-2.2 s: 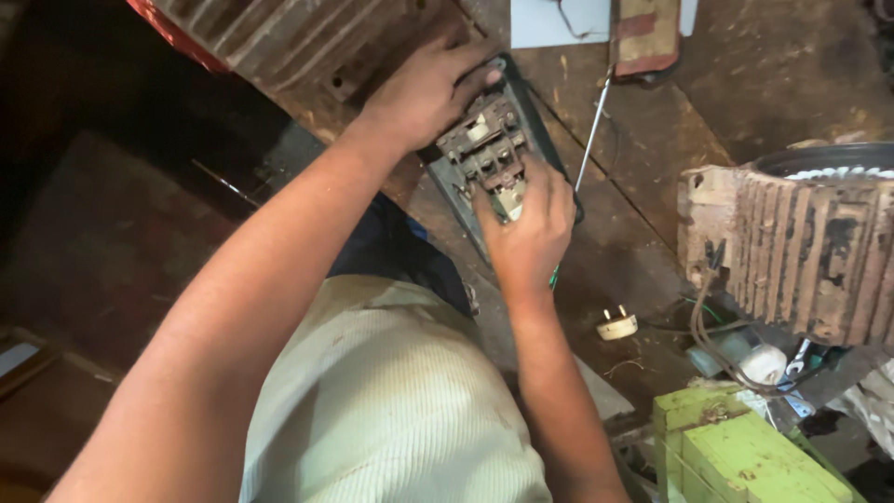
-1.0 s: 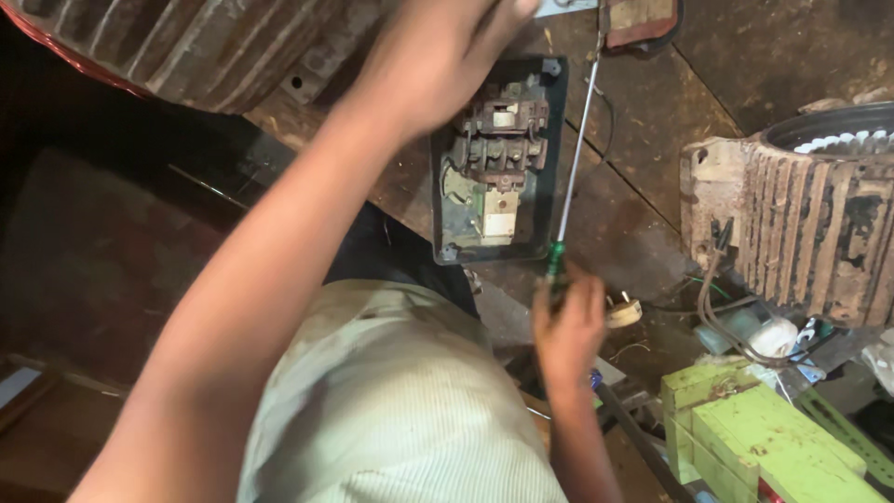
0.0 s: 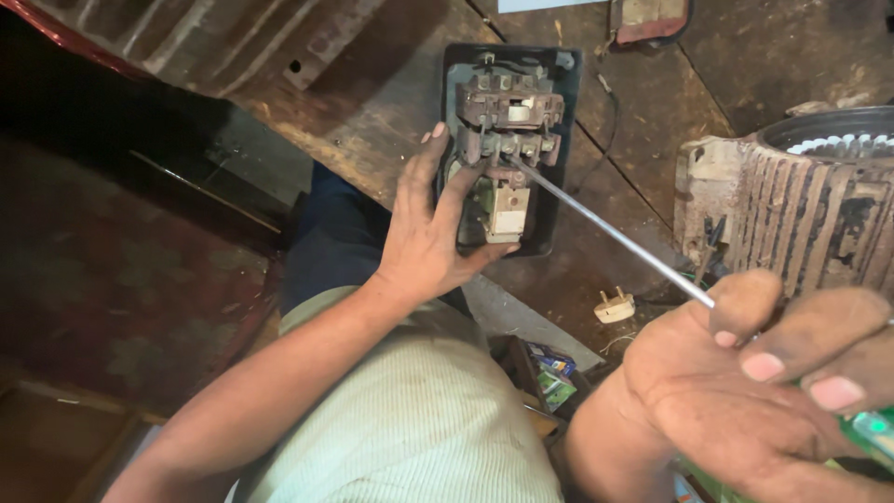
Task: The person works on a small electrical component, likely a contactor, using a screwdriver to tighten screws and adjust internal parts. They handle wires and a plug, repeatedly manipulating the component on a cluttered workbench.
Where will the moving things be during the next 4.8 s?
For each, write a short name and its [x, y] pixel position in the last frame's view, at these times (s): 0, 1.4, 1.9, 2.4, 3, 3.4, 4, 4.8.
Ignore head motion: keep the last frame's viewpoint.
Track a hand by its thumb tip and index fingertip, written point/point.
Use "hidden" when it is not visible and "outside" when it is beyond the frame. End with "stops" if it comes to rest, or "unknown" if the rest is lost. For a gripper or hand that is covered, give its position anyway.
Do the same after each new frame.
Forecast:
contactor in dark metal box: [508, 148] [506, 150] [502, 150] [499, 150] [511, 160] [511, 153] [509, 154] [512, 177]
long green-handled screwdriver: [684, 284] [664, 187] [830, 236] [700, 273] [639, 174] stops
left hand: [505, 246]/[476, 161] [504, 248]/[476, 164] [505, 250]/[467, 161] [503, 253]/[492, 162] [466, 167]/[442, 101] [475, 53]/[489, 29] [474, 61]/[491, 34] [516, 54]/[510, 26]
right hand: outside/[816, 403] [893, 297]/[793, 266] outside [769, 482]/[711, 378] [520, 261]/[554, 238] [486, 204]/[525, 208] [490, 204]/[529, 215] [483, 213]/[548, 189]

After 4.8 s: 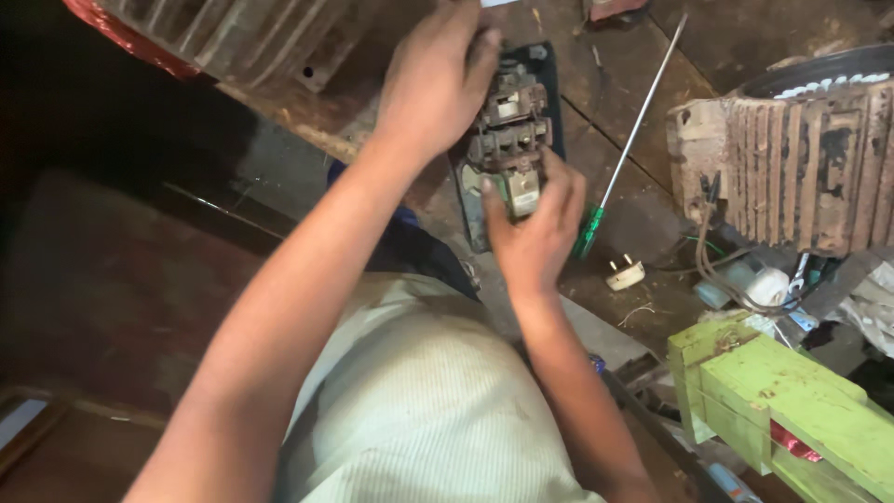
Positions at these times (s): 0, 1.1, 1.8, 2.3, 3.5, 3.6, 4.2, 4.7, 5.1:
contactor in dark metal box: [508, 145] [505, 149] [504, 145] [507, 146] [507, 145] [509, 147] [509, 145] [515, 163] [567, 245]
left hand: [499, 35]/[492, 12] [518, 54]/[519, 26] [513, 59]/[520, 29] [503, 65]/[519, 26] [513, 61]/[519, 31] [508, 61]/[518, 30] [516, 51]/[529, 11] [485, 223]/[437, 170] [462, 225]/[607, 165]
right hand: [486, 185]/[542, 154] [491, 177]/[534, 148] [489, 174]/[534, 147] [491, 176]/[537, 145] [491, 180]/[537, 150] [495, 177]/[539, 146] [497, 175]/[539, 146] [534, 162]/[572, 130] [618, 281]/[683, 200]

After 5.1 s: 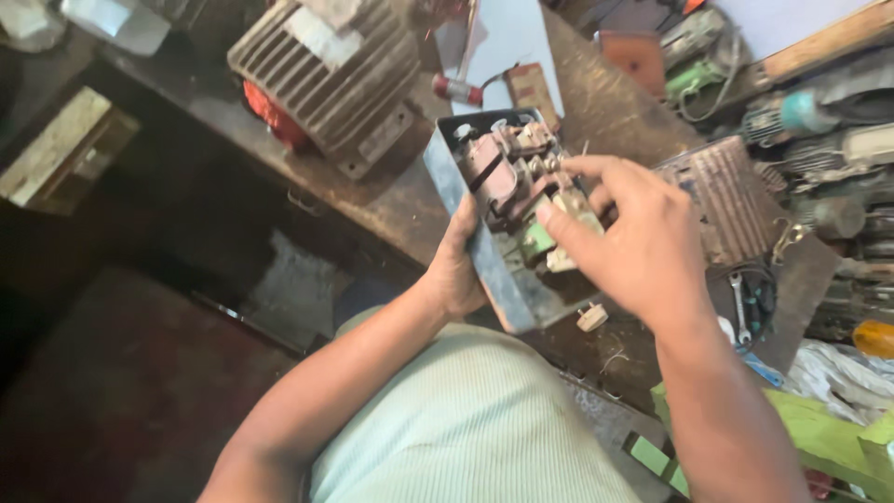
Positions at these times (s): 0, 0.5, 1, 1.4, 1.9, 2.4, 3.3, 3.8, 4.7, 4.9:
contactor in dark metal box: [520, 210] [509, 189] [466, 186] [459, 201] [440, 232] [440, 225] [449, 230] [445, 220] [413, 208] [399, 215]
left hand: [458, 202]/[542, 188] [434, 171]/[544, 175] [387, 156]/[503, 184] [379, 168]/[485, 209] [354, 199]/[457, 227] [355, 183]/[468, 227] [361, 233]/[438, 255] [385, 202]/[466, 226] [390, 143]/[429, 100] [377, 153]/[413, 115]
right hand: [549, 215]/[571, 167] [533, 205]/[581, 166] [472, 202]/[525, 164] [414, 236]/[483, 189] [343, 283]/[440, 261] [377, 281]/[451, 250] [410, 249]/[473, 243] [438, 243]/[485, 257] [429, 244]/[467, 251] [411, 242]/[458, 241]

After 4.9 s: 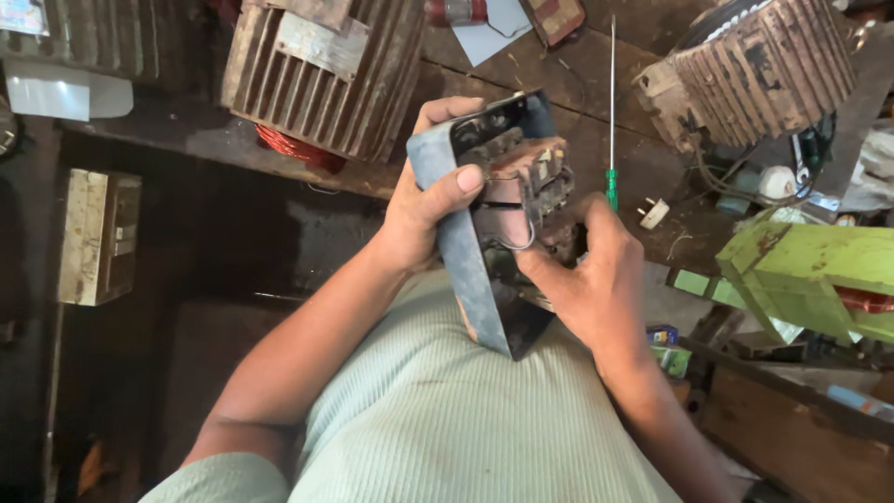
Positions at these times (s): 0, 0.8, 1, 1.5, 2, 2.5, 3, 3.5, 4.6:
contactor in dark metal box: [500, 221] [503, 215] [510, 217] [502, 239] [497, 222] [491, 227] [496, 215] [525, 199] [552, 167]
left hand: [474, 178]/[474, 101] [462, 165]/[470, 104] [454, 169]/[475, 100] [421, 222]/[462, 132] [446, 201]/[469, 108] [433, 202]/[449, 110] [417, 190]/[438, 101] [486, 200]/[445, 84] [480, 146]/[473, 103]
right hand: [516, 240]/[559, 221] [527, 240]/[575, 209] [520, 259]/[551, 209] [509, 288]/[533, 279] [534, 284]/[578, 233] [530, 292]/[580, 248] [528, 297]/[576, 245] [538, 283]/[591, 232] [584, 196]/[595, 159]

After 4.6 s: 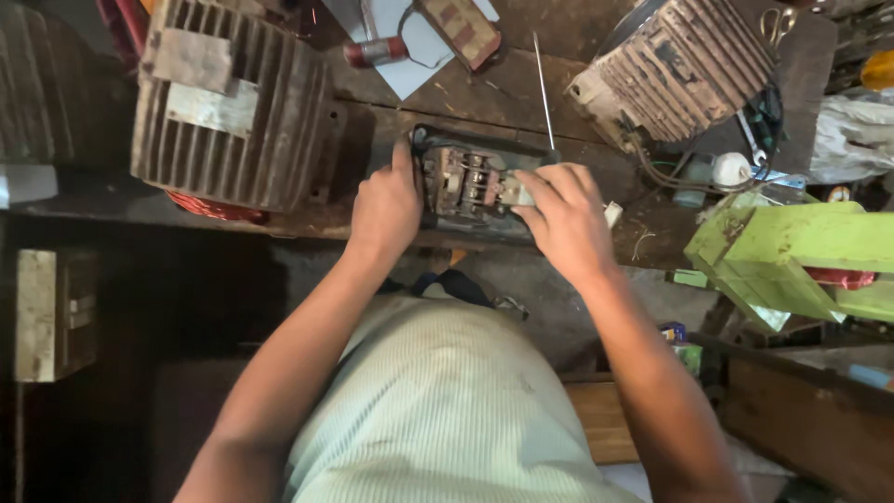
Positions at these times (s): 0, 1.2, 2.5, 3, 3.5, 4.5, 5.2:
contactor in dark metal box: [483, 186] [472, 176] [472, 172] [468, 173] stops
left hand: [412, 174]/[399, 134] [412, 140]/[414, 109] [422, 139]/[417, 108] [421, 146]/[416, 113] [418, 148]/[416, 115] [425, 137]/[421, 108] [433, 123]/[428, 101]
right hand: [519, 210]/[519, 173] [507, 211]/[521, 182] [472, 197]/[484, 156] [472, 197]/[487, 160] [475, 198]/[489, 163] [479, 199]/[487, 158] [485, 190]/[491, 168]

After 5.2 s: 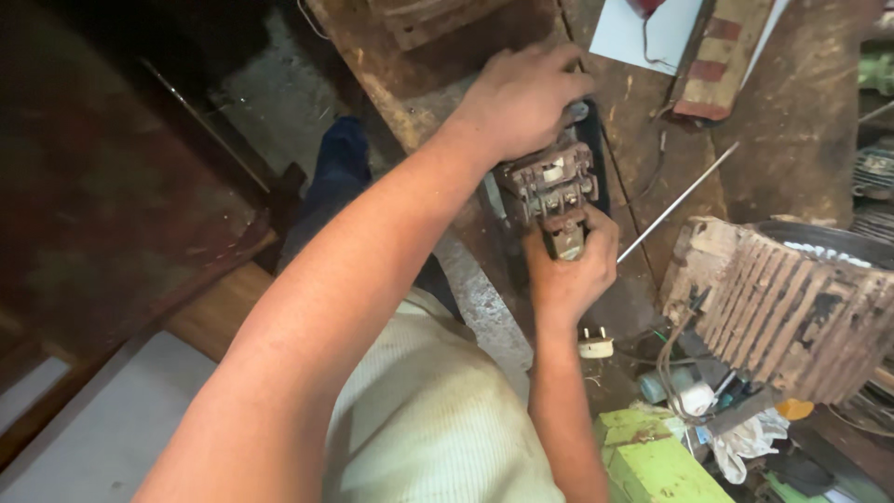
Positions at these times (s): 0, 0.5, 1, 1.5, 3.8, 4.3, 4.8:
contactor in dark metal box: [552, 193] [552, 191] [553, 198] [548, 194] [559, 237] [565, 234] [537, 204]
left hand: [566, 113]/[588, 89] [561, 113]/[587, 74] [575, 108]/[598, 72] [581, 111]/[603, 73] [411, 237]/[420, 220] [479, 246]/[503, 221] [499, 220]/[516, 187]
right hand: [535, 227]/[566, 219] [534, 224]/[578, 207] [547, 242]/[580, 232] [533, 221]/[578, 206] unknown

